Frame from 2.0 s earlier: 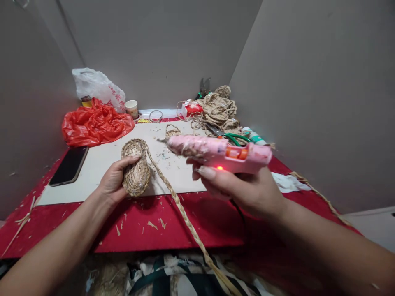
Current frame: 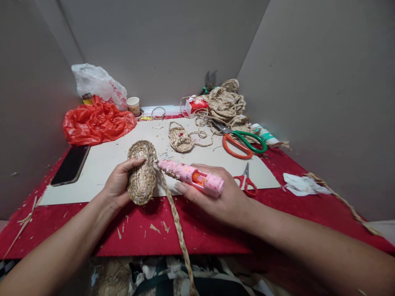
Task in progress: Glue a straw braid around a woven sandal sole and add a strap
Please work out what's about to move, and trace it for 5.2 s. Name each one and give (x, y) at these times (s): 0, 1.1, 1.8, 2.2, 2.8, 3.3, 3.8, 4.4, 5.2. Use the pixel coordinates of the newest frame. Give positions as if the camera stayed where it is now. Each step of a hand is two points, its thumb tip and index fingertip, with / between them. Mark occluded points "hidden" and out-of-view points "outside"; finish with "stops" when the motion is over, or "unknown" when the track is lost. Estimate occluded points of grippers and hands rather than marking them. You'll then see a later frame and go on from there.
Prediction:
pink hot glue gun: (191, 177) (192, 179) (192, 180) (193, 181) (194, 185) (195, 185) (194, 182) (203, 171) (193, 201)
right hand: (177, 187)/(192, 194) (176, 192)/(193, 200) (176, 193)/(188, 199) (178, 194)/(198, 201) (178, 197)/(203, 205) (179, 198)/(205, 206) (178, 195)/(201, 203) (189, 181)/(204, 186) (161, 171)/(164, 175)

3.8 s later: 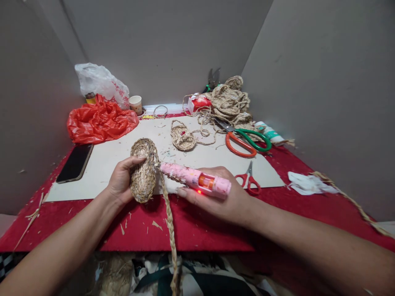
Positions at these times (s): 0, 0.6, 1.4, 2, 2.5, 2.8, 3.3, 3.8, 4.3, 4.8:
woven straw sole with braid tail: (144, 170) (141, 169) (137, 174) (139, 173) (143, 172) (136, 171) (137, 172) (138, 172) (129, 165) (133, 170)
pink hot glue gun: (196, 179) (205, 169) (195, 198) (195, 198) (195, 198) (195, 198) (195, 198) (195, 198) (195, 198) hidden
left hand: (146, 160)/(148, 157) (144, 160)/(145, 157) (151, 166)/(152, 160) (155, 168)/(153, 164) (156, 164)/(154, 163) (148, 161)/(148, 160) (150, 160)/(151, 163) (148, 156)/(149, 159) (134, 152)/(136, 150) (140, 153)/(142, 152)
right hand: (180, 192)/(203, 200) (190, 179)/(206, 184) (163, 168)/(166, 173) (156, 169)/(167, 177) (157, 165)/(167, 177) (160, 160)/(165, 168) (154, 160)/(158, 165) (152, 158)/(154, 165) (169, 174)/(164, 168) (149, 190)/(154, 195)

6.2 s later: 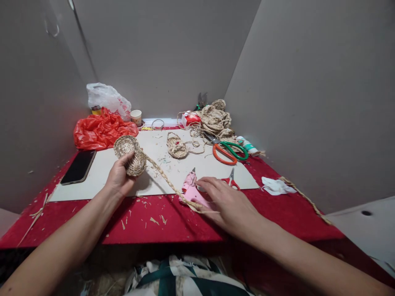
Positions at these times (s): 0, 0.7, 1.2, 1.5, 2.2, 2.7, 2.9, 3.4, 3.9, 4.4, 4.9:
woven straw sole with braid tail: (130, 156) (137, 156) (144, 166) (141, 168) stops
pink hot glue gun: (193, 192) (255, 135) (233, 147) (223, 138) (206, 154) (199, 160) (199, 160) (198, 160) (203, 158) (213, 152) (216, 166)
left hand: (134, 154)/(134, 152) (144, 158)/(144, 158) (149, 163)/(146, 169) (133, 159)/(125, 166) (199, 162)/(192, 174) (198, 172)/(190, 177) (197, 172)/(189, 176) (194, 176)/(186, 176) (199, 174)/(191, 180) (185, 159)/(182, 175) (197, 177)/(191, 184)
right hand: (197, 203)/(196, 186) (251, 149)/(246, 140) (217, 150)/(215, 160) (205, 145)/(206, 148) (192, 167)/(197, 173) (187, 176)/(197, 175) (185, 177)/(197, 174) (186, 180)/(196, 174) (187, 180)/(195, 173) (194, 172)/(204, 168) (198, 179)/(206, 173)

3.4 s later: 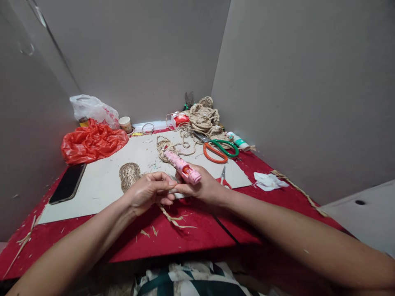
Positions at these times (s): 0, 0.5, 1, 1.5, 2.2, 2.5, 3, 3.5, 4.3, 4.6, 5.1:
pink hot glue gun: (183, 167) (187, 165) (195, 159) (199, 172) (223, 149) (222, 147) (215, 148) (211, 142) (209, 154) (207, 158) (204, 155)
long translucent glue stick: hidden hidden hidden hidden hidden hidden hidden hidden (181, 200) (167, 227) (211, 242)
left hand: (178, 186)/(171, 185) (181, 184)/(175, 190) (166, 169)/(164, 187) (178, 188)/(174, 195) (148, 134)/(146, 129) (155, 125)/(154, 123) (165, 130)/(164, 127) unknown
right hand: (171, 190)/(182, 181) (171, 190)/(181, 180) (177, 181)/(189, 175) (181, 189)/(190, 180) (196, 157)/(204, 161) (199, 151)/(207, 157) (196, 151)/(204, 155) (194, 148)/(201, 154) (192, 153)/(190, 158) (189, 159)/(191, 166) (189, 165)/(200, 167)

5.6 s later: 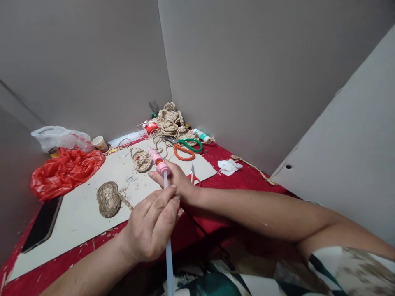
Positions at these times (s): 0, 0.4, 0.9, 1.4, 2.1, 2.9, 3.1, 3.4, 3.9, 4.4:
woven straw sole with braid tail: (109, 199) (109, 199) (109, 199) (109, 199) (109, 199) (109, 199) (109, 199) (114, 199) (114, 188) (135, 189)
pink hot glue gun: (160, 163) (161, 160) (166, 151) (165, 153) (165, 153) (164, 153) (157, 169) (155, 174) (161, 169) (165, 166)
long translucent glue stick: (169, 243) (169, 245) (178, 229) (169, 231) (163, 230) (249, 186) (220, 175) (215, 181) (226, 194) (231, 210)
left hand: (172, 213)/(180, 202) (170, 206)/(178, 192) (164, 201)/(172, 183) (174, 195)/(172, 205) (168, 190)/(175, 204) (112, 184)/(115, 189) (96, 197)/(91, 207) (112, 199)/(102, 205) (116, 191)/(114, 186) (136, 189)/(137, 174)
right hand: (150, 176)/(161, 174) (155, 174)/(162, 168) (159, 162)/(165, 159) (162, 163)/(167, 161) (160, 163)/(166, 162) (152, 165)/(163, 178) (147, 178)/(156, 187) (145, 185)/(146, 192) (147, 178)/(156, 186) (147, 178)/(148, 178)

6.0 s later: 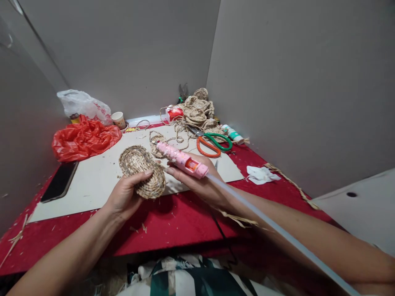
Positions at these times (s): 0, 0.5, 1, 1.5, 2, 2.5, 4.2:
woven straw sole with braid tail: (142, 172) (122, 163) (125, 164) (135, 168) (134, 170) (134, 170) (132, 167)
pink hot glue gun: (183, 161) (173, 203) (175, 168) (174, 173) (172, 168) (172, 169) (173, 173)
long translucent glue stick: (278, 229) (260, 214) (235, 182) (215, 174) (211, 171) (214, 171) (214, 174)
left hand: (152, 173)/(156, 165) (136, 168)/(134, 159) (134, 166)/(137, 165) (139, 170)/(142, 172) (139, 170)/(145, 171) (139, 169)/(144, 171) (136, 168)/(139, 169)
right hand: (170, 171)/(174, 173) (164, 222)/(156, 207) (158, 176)/(153, 176) (158, 179)/(163, 187) (156, 174)/(169, 181) (156, 173)/(175, 185) (156, 180)/(172, 189)

